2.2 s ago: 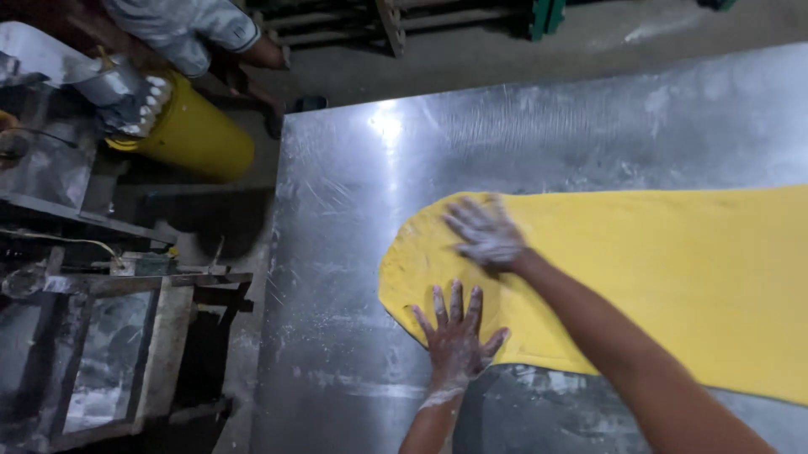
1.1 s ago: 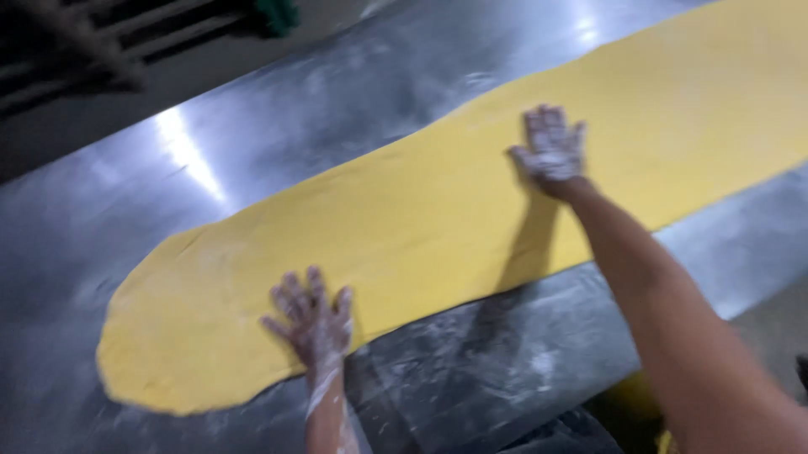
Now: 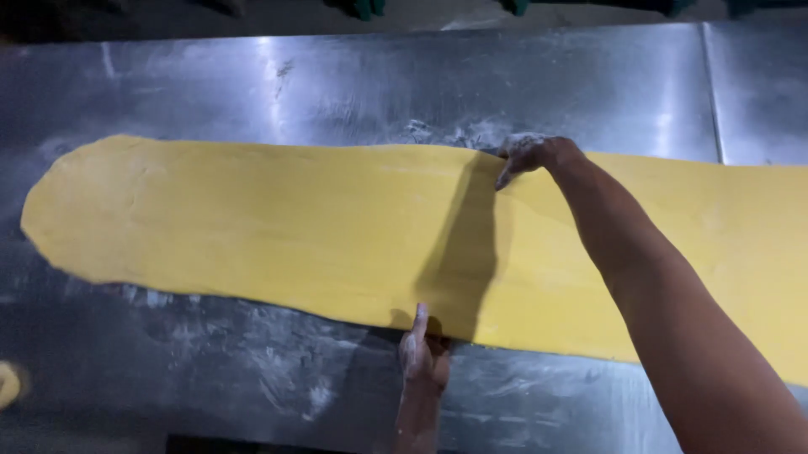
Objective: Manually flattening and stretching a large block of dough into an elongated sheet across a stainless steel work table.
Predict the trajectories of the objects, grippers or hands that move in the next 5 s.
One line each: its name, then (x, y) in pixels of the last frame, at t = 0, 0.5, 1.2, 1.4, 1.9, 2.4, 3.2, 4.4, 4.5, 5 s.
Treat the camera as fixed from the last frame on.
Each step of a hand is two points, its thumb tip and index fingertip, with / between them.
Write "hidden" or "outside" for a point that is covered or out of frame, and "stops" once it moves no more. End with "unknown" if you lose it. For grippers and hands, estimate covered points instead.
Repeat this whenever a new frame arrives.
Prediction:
long yellow dough sheet: (442, 240) (459, 270) (637, 322) (779, 341) outside outside outside outside outside outside
left hand: (420, 309)/(423, 298) (502, 336)/(496, 324) (631, 368)/(618, 353) (702, 395)/(680, 369) (723, 384)/(720, 382) outside/(789, 342) outside outside outside outside
right hand: (475, 181)/(477, 163) (553, 185)/(547, 175) (662, 229)/(638, 199) (729, 233)/(697, 206) (754, 197)/(747, 169) outside/(787, 194) outside outside outside outside

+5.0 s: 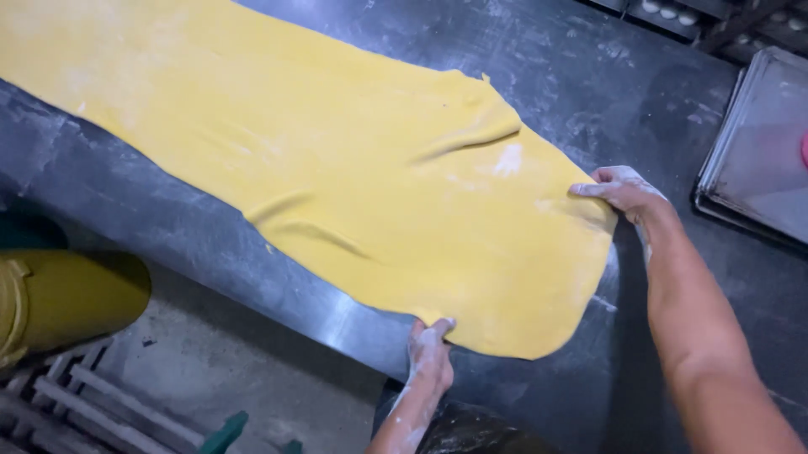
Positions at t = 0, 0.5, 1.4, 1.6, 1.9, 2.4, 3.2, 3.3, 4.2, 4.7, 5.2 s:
long yellow dough sheet: (328, 151) (397, 207) (419, 215) (419, 215) (400, 179) (385, 172) (442, 181) (438, 176) (463, 177) (549, 207) (549, 207)
stack of metal baking trays: (764, 145) (764, 145) (764, 145) (764, 145) (764, 145) (764, 145) (764, 145) (764, 145) outside (790, 129) (790, 129)
left hand: (454, 314)/(446, 303) (442, 298)/(420, 290) (464, 359)/(453, 351) (438, 325)/(426, 320) (424, 306)/(407, 309) (413, 264)/(403, 256) (483, 313)/(474, 316) (503, 309)/(491, 309) (492, 326)/(484, 329) (762, 354)/(746, 344) (802, 356)/(781, 347)
right hand: (570, 195)/(585, 188) (537, 193)/(561, 179) (607, 225)/(619, 208) (554, 192)/(560, 170) (492, 121)/(498, 94) (467, 128)/(474, 100) (562, 150)/(571, 136) (561, 152)/(571, 134) (699, 158)/(748, 112) outside outside

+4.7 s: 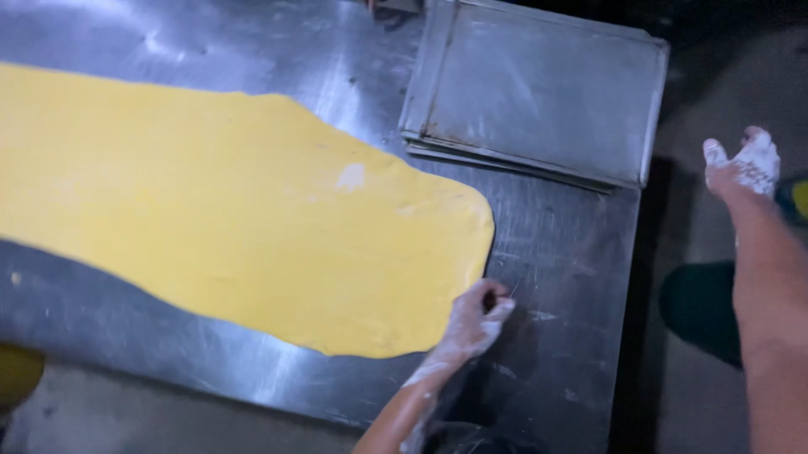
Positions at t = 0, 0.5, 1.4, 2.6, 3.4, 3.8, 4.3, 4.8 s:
long yellow dough sheet: (227, 202) (227, 202) (227, 202) (227, 202) (227, 202) (227, 202) (208, 133) (217, 131)
stack of metal baking trays: (537, 95) (537, 95) (523, 155) (674, 281) outside hidden hidden hidden
left hand: (500, 306)/(491, 300) (553, 302)/(542, 297) (517, 211)/(523, 225) (604, 239)/(577, 258) (676, 285)/(659, 278) (377, 285)/(371, 295) (341, 241)/(332, 253) (398, 255)/(385, 272)
right hand: (706, 144)/(752, 126) (690, 121)/(740, 93) (624, 110)/(630, 109) (741, 343)/(744, 351) (783, 216)/(782, 203) (485, 170)/(482, 157) (368, 172)/(362, 157) (432, 150)/(424, 131)

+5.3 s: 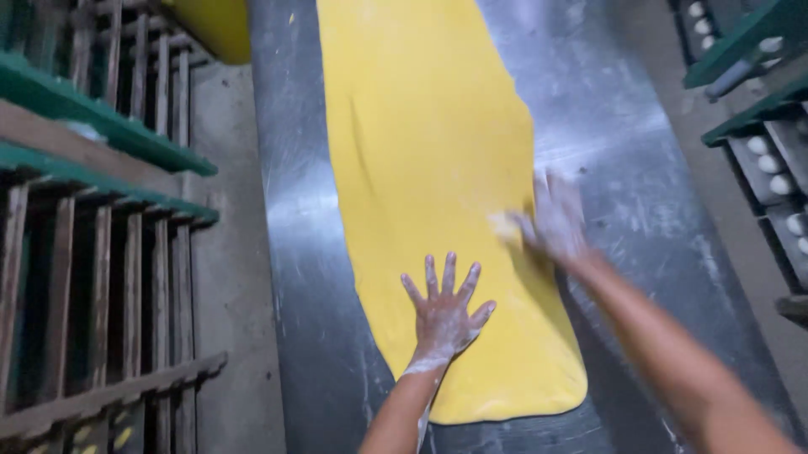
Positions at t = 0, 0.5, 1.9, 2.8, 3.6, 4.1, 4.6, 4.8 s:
long yellow dough sheet: (436, 189) (422, 202) (353, 178) (326, 166) (372, 340) (387, 367) (328, 229) (314, 173)
left hand: (493, 306)/(474, 265) (492, 304)/(476, 265) (350, 224)/(323, 218) (351, 244)/(347, 248) (476, 397)/(469, 359) (450, 411)/(454, 384) (279, 422)/(282, 402) (224, 391)/(225, 375)
right hand: (516, 224)/(545, 184) (489, 200)/(520, 166) (372, 201)/(375, 155) (328, 195)/(330, 155) (499, 358)/(515, 316) (471, 394)/(484, 351) (400, 282)/(433, 253) (406, 269)/(439, 240)

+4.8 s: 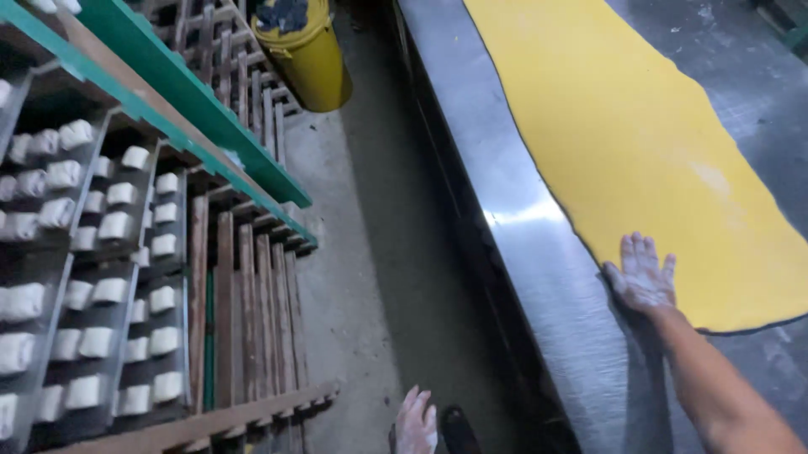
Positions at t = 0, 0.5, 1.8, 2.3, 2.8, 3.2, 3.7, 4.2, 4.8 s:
long yellow dough sheet: (625, 151) (630, 145) (531, 64) (543, 76) (565, 68) (637, 73) (655, 75) (638, 78) (651, 86)
left hand: (435, 401)/(430, 386) (381, 343)/(376, 331) (512, 134)/(530, 114) (521, 132)/(534, 105) (661, 208)/(690, 205) (723, 269)/(766, 285) (740, 254)/(797, 260) (719, 251)/(778, 249) (749, 259)/(804, 245)
right hand: (605, 262)/(629, 234) (587, 246)/(623, 224) (582, 239)/(617, 244) (618, 259)/(657, 277) (647, 286)/(658, 307) (665, 309)/(664, 327) (692, 238)/(745, 265) (679, 234)/(733, 258) (645, 229)/(694, 260)

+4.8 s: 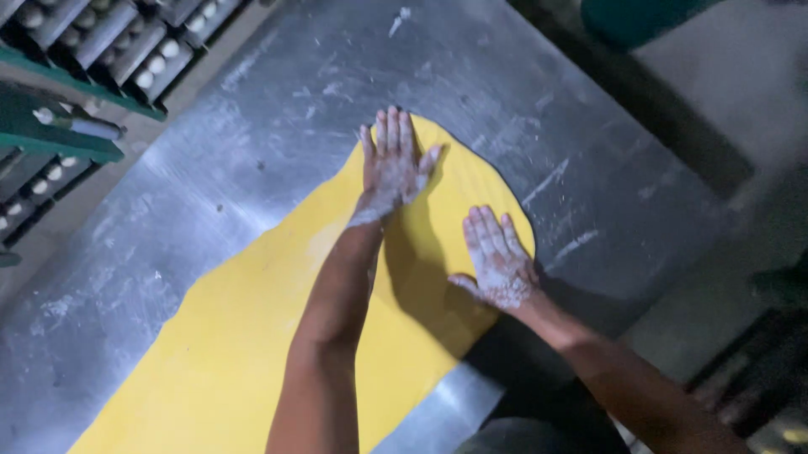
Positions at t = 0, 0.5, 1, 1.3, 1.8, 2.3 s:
long yellow dough sheet: (265, 340) (269, 323) (259, 406) (252, 453) (276, 425) (258, 400)
left hand: (438, 157)/(402, 115) (383, 143)/(354, 124) (414, 211)/(366, 186) (402, 219)/(352, 195) (330, 256)/(281, 241) (320, 400)/(273, 400)
right hand: (456, 270)/(477, 215) (465, 297)/(474, 240) (459, 274)/(465, 222) (459, 273)/(460, 221) (486, 258)/(486, 204) unknown

